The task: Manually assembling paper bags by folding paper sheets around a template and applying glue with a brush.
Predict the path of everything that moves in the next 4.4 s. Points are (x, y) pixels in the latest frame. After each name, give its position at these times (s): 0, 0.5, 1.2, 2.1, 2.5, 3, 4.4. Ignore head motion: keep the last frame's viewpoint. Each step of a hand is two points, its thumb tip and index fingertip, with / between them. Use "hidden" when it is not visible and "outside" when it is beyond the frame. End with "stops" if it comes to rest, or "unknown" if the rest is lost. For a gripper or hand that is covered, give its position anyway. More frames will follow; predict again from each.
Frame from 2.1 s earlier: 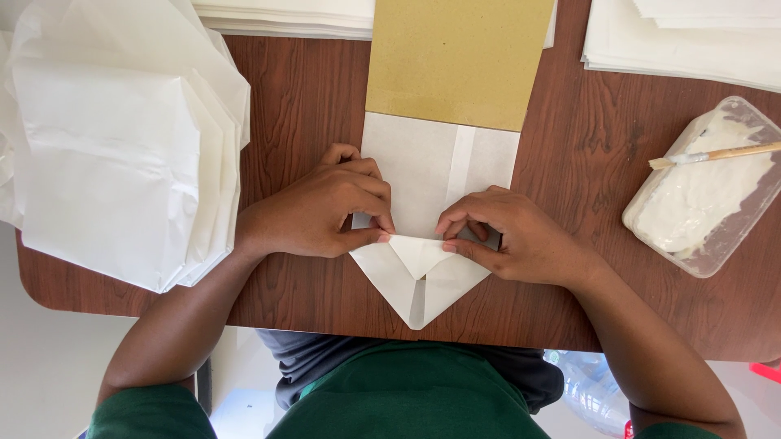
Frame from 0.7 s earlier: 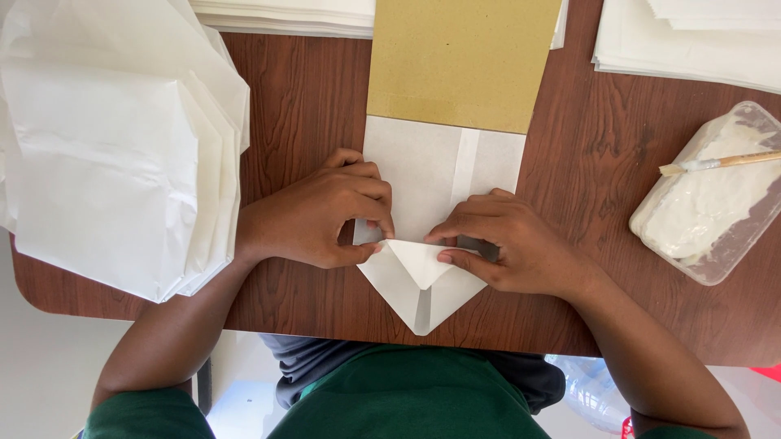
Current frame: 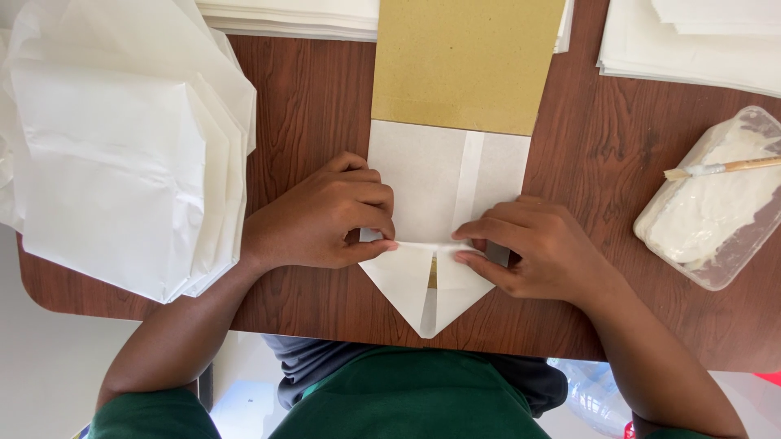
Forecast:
white paper bag folded around a cardboard template: (439, 219) (437, 220) (436, 220) (432, 226) (432, 230) (431, 239) (453, 230)
wooden glue brush: (758, 163) (758, 163) (758, 163) (758, 163) (758, 163) (758, 163) outside
left hand: (388, 242)/(386, 243) (388, 239)/(383, 246) (395, 252)/(395, 257) (410, 262)/(396, 247) (410, 237)/(404, 234) (407, 240)/(429, 214) (425, 230)/(449, 204)
right hand: (462, 251)/(455, 239) (473, 251)/(464, 241) (480, 245)/(468, 252) (448, 258)/(457, 245) (466, 248)/(464, 235) (463, 243)/(457, 240) outside

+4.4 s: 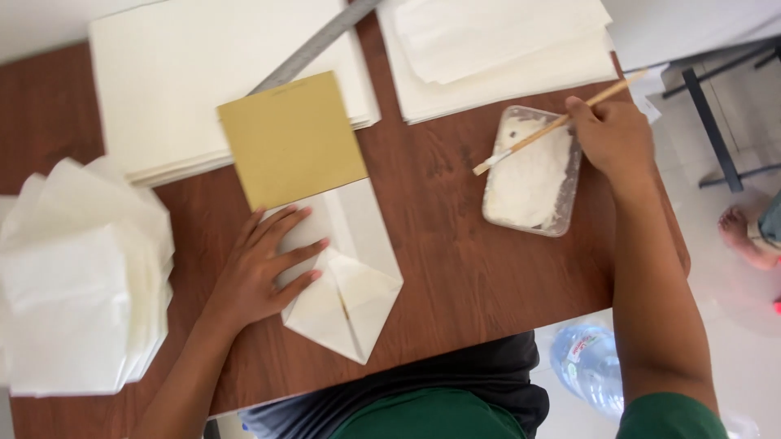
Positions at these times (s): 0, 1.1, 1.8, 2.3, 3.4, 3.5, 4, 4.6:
wooden glue brush: (561, 121) (702, 158) (630, 126) (382, 218) (345, 298) (347, 301) (380, 273) (385, 272)
left hand: (317, 270)/(327, 244) (323, 261)/(326, 235) (321, 262)/(334, 246) (316, 302)/(327, 240) stops
right hand: (573, 99)/(590, 144) (676, 148)/(658, 155) (702, 113)/(682, 128) (398, 200)/(412, 211) (352, 317)/(392, 311) (350, 316)/(390, 309) (402, 291)/(440, 286) (393, 271)/(432, 274)

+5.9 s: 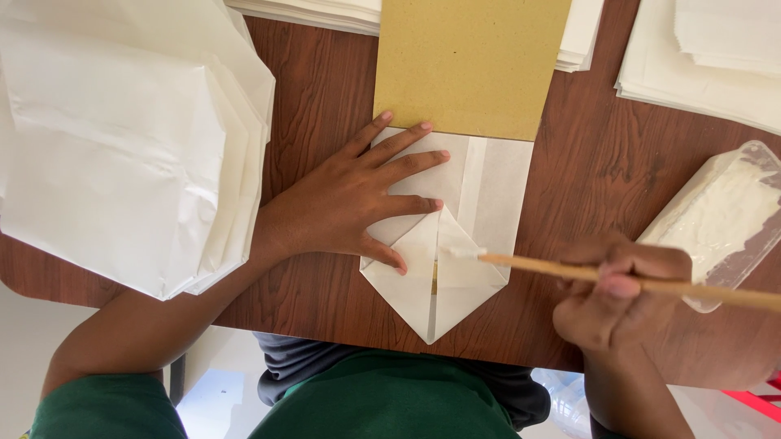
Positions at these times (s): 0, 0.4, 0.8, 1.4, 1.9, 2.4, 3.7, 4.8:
wooden glue brush: (616, 280) (554, 333) (538, 347) (528, 348) (565, 358) (680, 316) (750, 269) (730, 270)
left hand: (409, 272)/(438, 205) (411, 273)/(437, 202) (410, 277)/(435, 204) (402, 287)/(436, 197) (405, 281)/(451, 205) (409, 286)/(448, 204) (407, 250)/(403, 250) (392, 254)/(409, 255)
right hand: (613, 276)/(601, 280) (557, 340)/(579, 353) (535, 364)/(553, 357) (522, 368)/(535, 349) (567, 390)/(575, 357) (715, 332)/(695, 308) outside/(744, 302) (466, 258)/(464, 254)

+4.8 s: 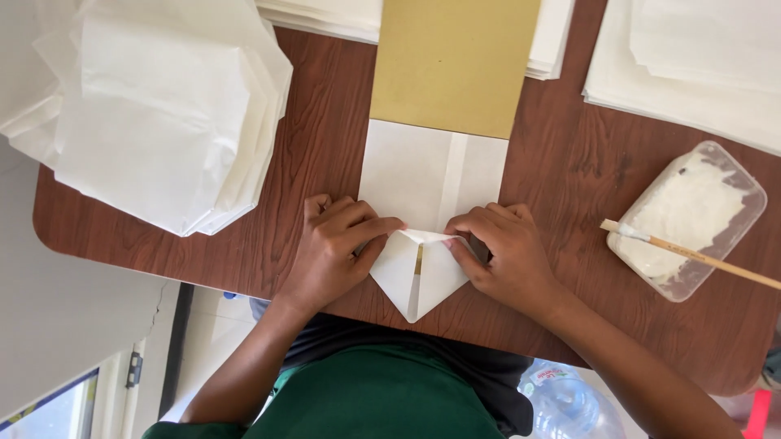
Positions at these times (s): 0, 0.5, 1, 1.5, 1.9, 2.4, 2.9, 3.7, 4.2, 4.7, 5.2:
left hand: (385, 227)/(399, 227) (387, 230)/(388, 239) (393, 234)/(387, 238) (407, 248)/(405, 237) (409, 247)/(402, 243) (376, 239)/(394, 232) (380, 243)/(394, 244) (405, 274)/(397, 243) (408, 293)/(398, 238) (419, 322)/(401, 232) (399, 271)/(402, 236)
right hand: (452, 237)/(450, 233) (450, 234)/(444, 237) (438, 240)/(449, 247) (432, 244)/(443, 232) (425, 251)/(434, 227) (444, 241)/(441, 228) (443, 239)/(430, 255) (433, 293)/(427, 283) (444, 365)/(434, 336) (431, 346)/(427, 304) (412, 364)/(407, 315)

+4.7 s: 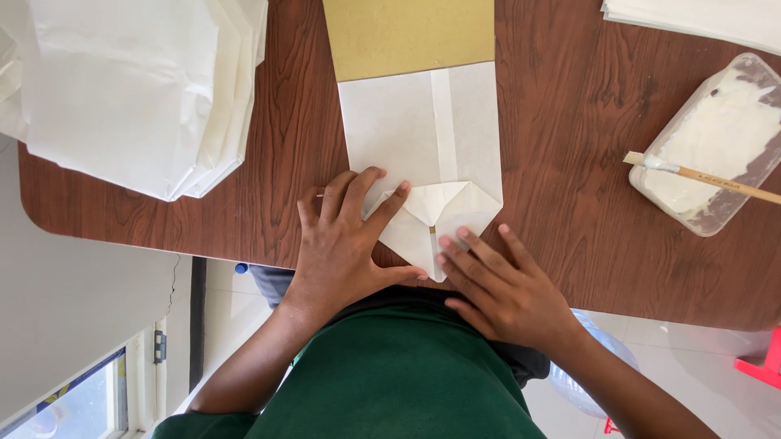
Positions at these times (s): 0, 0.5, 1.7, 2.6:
left hand: (429, 280)/(403, 187) (405, 228)/(405, 191) (422, 246)/(401, 193) (466, 195)/(446, 201)
right hand: (443, 302)/(436, 260) (425, 322)/(416, 273) (455, 259)/(486, 200) (479, 203)/(487, 204)

